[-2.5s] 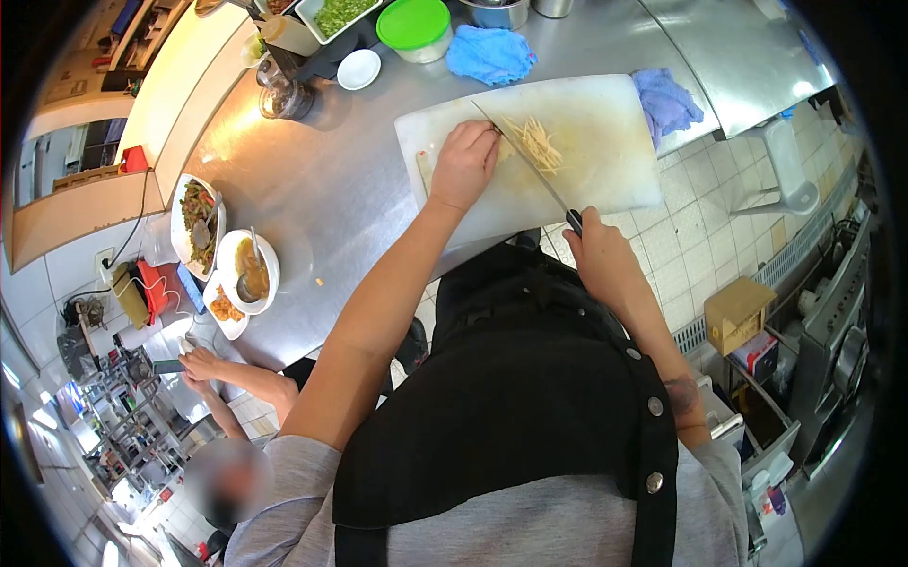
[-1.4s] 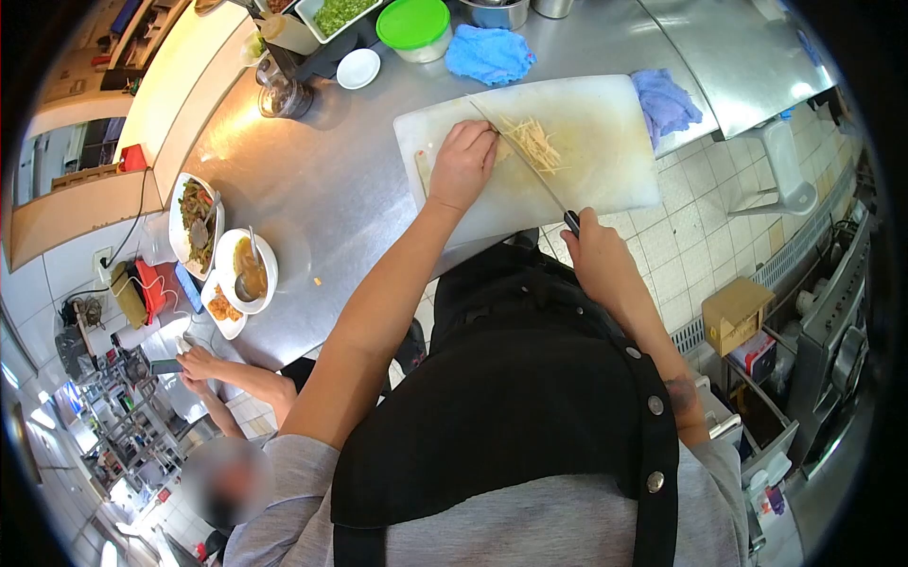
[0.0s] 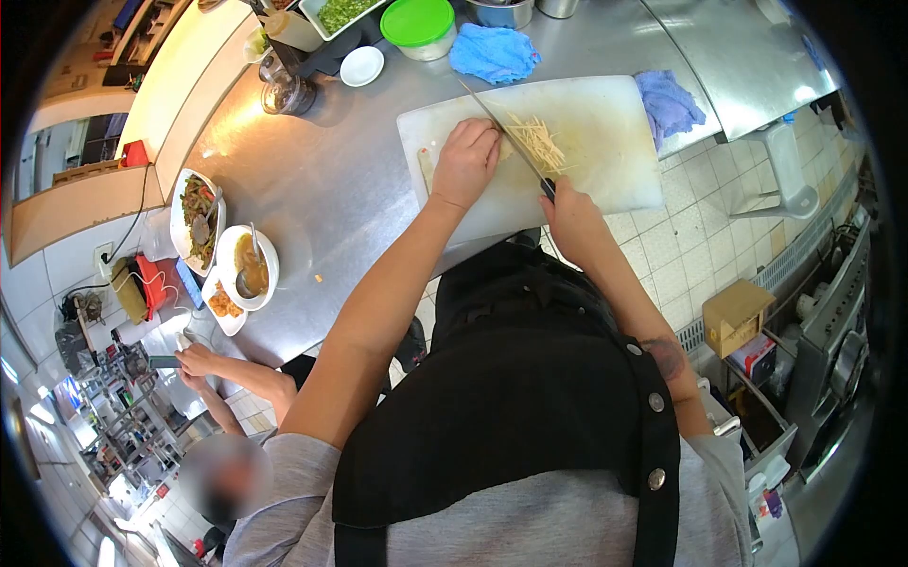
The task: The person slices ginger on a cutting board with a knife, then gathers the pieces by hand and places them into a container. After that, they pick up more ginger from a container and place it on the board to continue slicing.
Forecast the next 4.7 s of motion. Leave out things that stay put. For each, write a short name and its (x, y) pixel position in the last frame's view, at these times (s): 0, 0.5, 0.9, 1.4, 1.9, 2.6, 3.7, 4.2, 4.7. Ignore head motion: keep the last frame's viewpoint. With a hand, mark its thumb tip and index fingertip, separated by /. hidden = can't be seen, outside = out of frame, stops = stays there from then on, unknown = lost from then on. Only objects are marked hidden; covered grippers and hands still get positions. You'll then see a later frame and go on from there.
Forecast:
black-handled kitchen knife: (518, 146) (542, 181) (520, 149) (542, 180) (513, 139) (519, 151) (521, 149) (525, 166) (527, 162)
right hand: (541, 197)/(560, 197) (572, 242)/(590, 242) (535, 189)/(553, 186) (568, 241)/(587, 240) (542, 188)/(560, 184) (533, 191)/(550, 189) (541, 189)/(558, 186) (549, 217)/(566, 217) (548, 215)/(565, 214)

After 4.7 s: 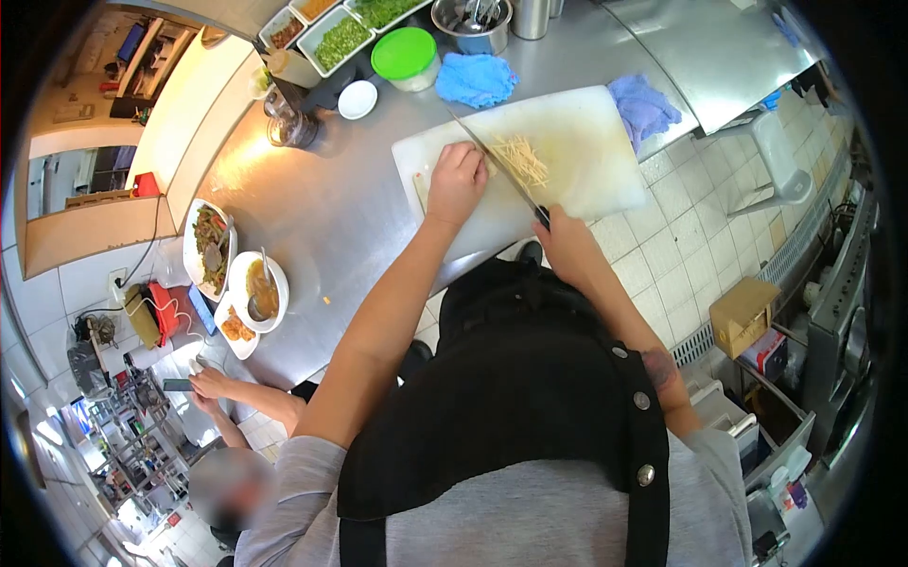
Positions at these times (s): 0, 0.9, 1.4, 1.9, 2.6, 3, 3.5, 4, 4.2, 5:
black-handled kitchen knife: (512, 177) (560, 185) (568, 182) (576, 198) (582, 245) (557, 213) (538, 215) (527, 204) (508, 182) (512, 185)
stack of flat ginger slices: (491, 169) (514, 163) (514, 163) hidden hidden (491, 166) (489, 166) (489, 166) (489, 169) (481, 167)
left hand: (481, 163)/(481, 159) (476, 137)/(473, 130) (554, 185)/(555, 171) (549, 195)/(563, 167) (513, 131)/(510, 127) (480, 167)/(480, 160) stops
right hand: (535, 224)/(553, 223) (582, 239)/(598, 236) (587, 233)/(604, 229) (603, 251)/(619, 242) (618, 299)/(627, 299) (588, 269)/(601, 268) (568, 271)/(586, 269) (559, 261)/(574, 259) (535, 227)/(552, 221) (544, 237)/(561, 233)

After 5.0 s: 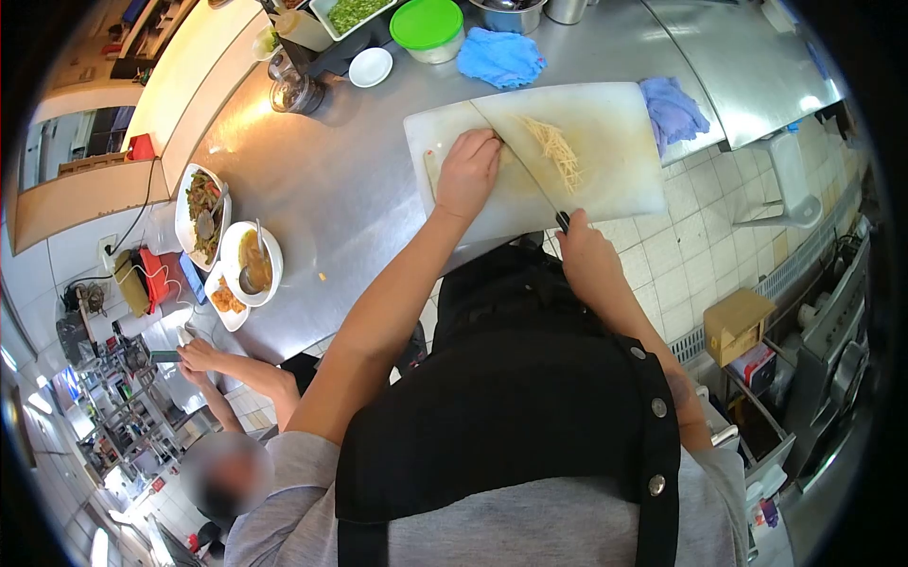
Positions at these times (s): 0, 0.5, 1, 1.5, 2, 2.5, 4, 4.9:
black-handled kitchen knife: (531, 174) (539, 182) (519, 162) (541, 187) (515, 154) (536, 181) (509, 148) (545, 194)
right hand: (558, 233)/(576, 230) (573, 243)/(591, 240) (546, 210)/(564, 208) (575, 249)/(593, 247) (537, 200)/(556, 198) (568, 243)/(587, 242) (538, 191)/(551, 188) (573, 252)/(592, 249)

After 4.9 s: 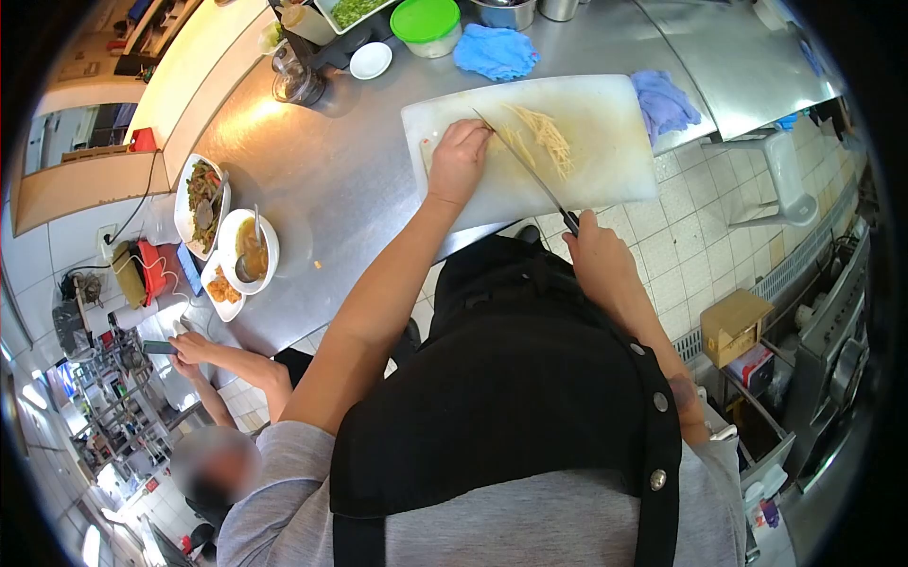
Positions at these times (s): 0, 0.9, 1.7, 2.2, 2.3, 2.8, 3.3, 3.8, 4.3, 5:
black-handled kitchen knife: (538, 179) (532, 169) (502, 134) (523, 168) (512, 156) (525, 166) (553, 146) (549, 195) (558, 192) (570, 230)
stack of flat ginger slices: (495, 145) (494, 145) (493, 145) (491, 147) (491, 148) (493, 147) (483, 130) (497, 143) (494, 139) (488, 130)
left hand: (485, 140)/(488, 134) (486, 139)/(486, 135) (485, 140)/(487, 137) (484, 139)/(486, 135) (484, 140)/(486, 136) (489, 146)/(489, 139) (529, 167)/(526, 161) (489, 145)/(498, 140) (508, 137)/(513, 128) (516, 126)/(512, 126)
right hand: (567, 235)/(586, 232) (563, 227)/(581, 226) (530, 175)/(545, 171) (552, 224)/(568, 221) (539, 208)/(555, 205) (551, 218)/(567, 215) (576, 211)/(596, 215) (569, 258)/(589, 259) (576, 260)/(594, 266) (595, 296)/(614, 299)

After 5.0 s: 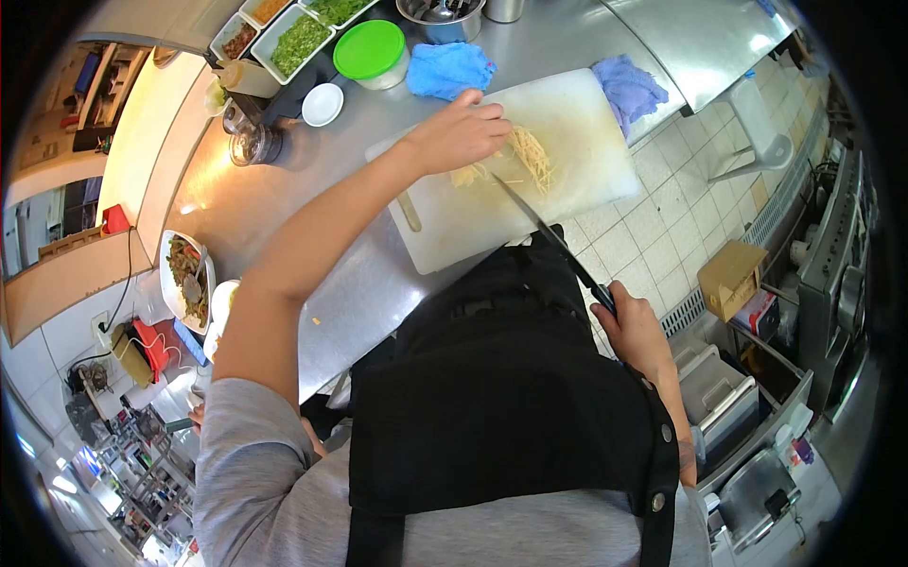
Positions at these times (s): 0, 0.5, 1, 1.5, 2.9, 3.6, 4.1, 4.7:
black-handled kitchen knife: (559, 245) (566, 232) (552, 217) (529, 212) (534, 224) (527, 208) (527, 214) (524, 221)
left hand: (485, 148)/(480, 149) (488, 149)/(485, 145) (468, 119)/(469, 116) (417, 144)/(417, 137) (456, 172)/(455, 163) stops
right hand: (594, 306)/(613, 304) (598, 298)/(616, 297) (582, 275)/(601, 276) (565, 266)/(582, 259) (568, 277)/(587, 271) (562, 264)/(581, 263) (561, 269)/(581, 267) (563, 283)/(583, 281)

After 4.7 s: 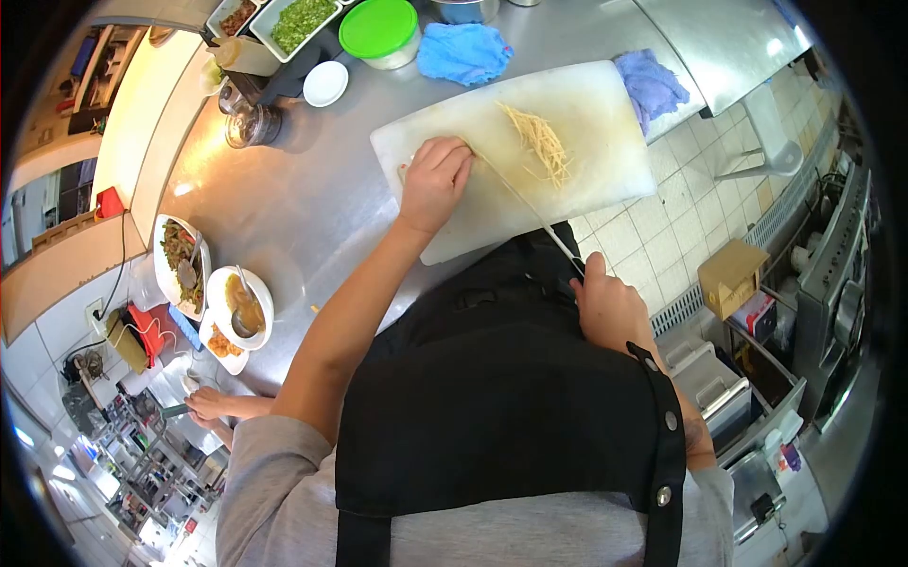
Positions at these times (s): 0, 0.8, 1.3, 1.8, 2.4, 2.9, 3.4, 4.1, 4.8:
black-handled kitchen knife: (538, 217) (508, 185) (503, 179) (510, 175) (489, 165) (503, 179) (475, 153) (498, 176) (499, 177)
right hand: (574, 284)/(595, 283) (551, 246)/(572, 243) (538, 239)/(559, 236) (548, 234)/(569, 231) (522, 217)/(542, 214) (539, 238)/(561, 234) (510, 201)/(529, 195) (536, 235)/(555, 232) (536, 234)/(557, 230)

